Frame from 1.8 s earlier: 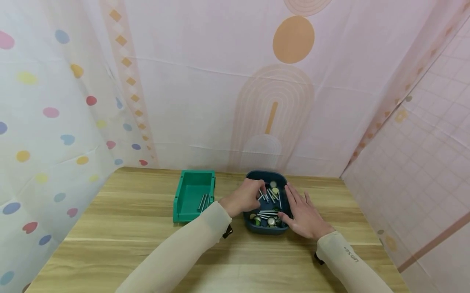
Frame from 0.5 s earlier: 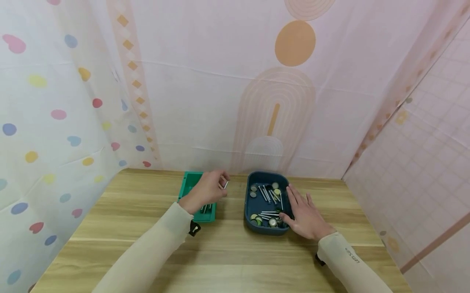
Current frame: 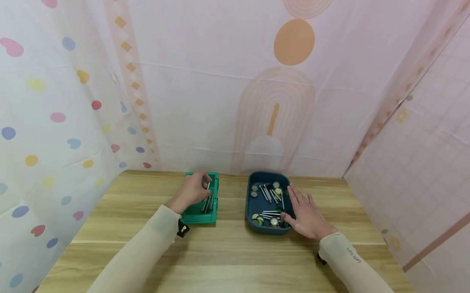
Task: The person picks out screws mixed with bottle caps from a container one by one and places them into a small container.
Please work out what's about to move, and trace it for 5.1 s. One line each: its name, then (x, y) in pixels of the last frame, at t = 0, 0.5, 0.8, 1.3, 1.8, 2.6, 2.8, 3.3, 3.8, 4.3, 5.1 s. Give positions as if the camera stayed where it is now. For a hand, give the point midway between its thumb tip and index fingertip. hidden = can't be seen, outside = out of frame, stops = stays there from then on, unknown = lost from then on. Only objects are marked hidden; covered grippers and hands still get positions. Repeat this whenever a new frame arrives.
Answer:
silver screw: (209, 186) (205, 192) (205, 194) hidden hidden hidden hidden (203, 202) stops
left hand: (201, 187) (198, 192) (196, 192) (197, 190) (205, 182) (235, 184) (243, 185) (256, 184) (257, 185) (258, 187) (257, 190)

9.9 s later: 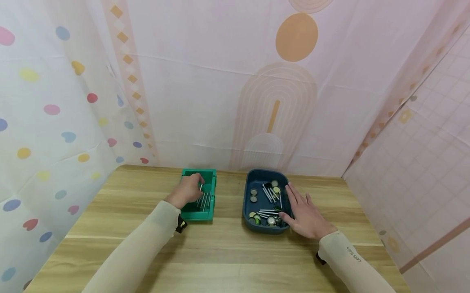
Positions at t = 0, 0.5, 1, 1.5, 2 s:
silver screw: (201, 187) hidden hidden hidden (198, 199)
left hand: (193, 187) (191, 189) (202, 179) (227, 186) (255, 193)

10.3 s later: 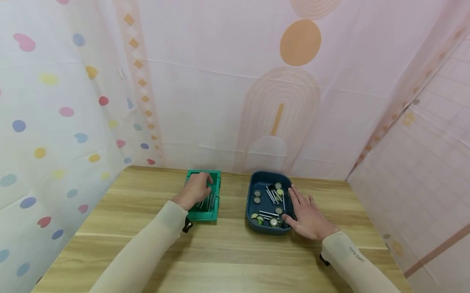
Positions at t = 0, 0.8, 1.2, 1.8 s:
left hand: (200, 184) (227, 184) (245, 190) (262, 198)

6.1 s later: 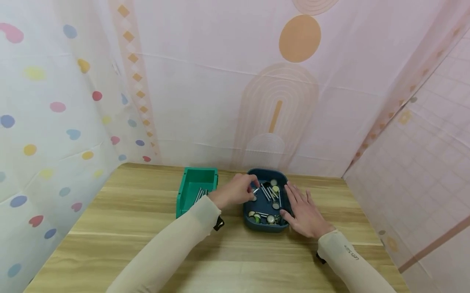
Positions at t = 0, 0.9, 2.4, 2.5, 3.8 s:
silver screw: (256, 190) (227, 180) (208, 184) (207, 186) hidden
left hand: (246, 191) (216, 182) (198, 185) stops

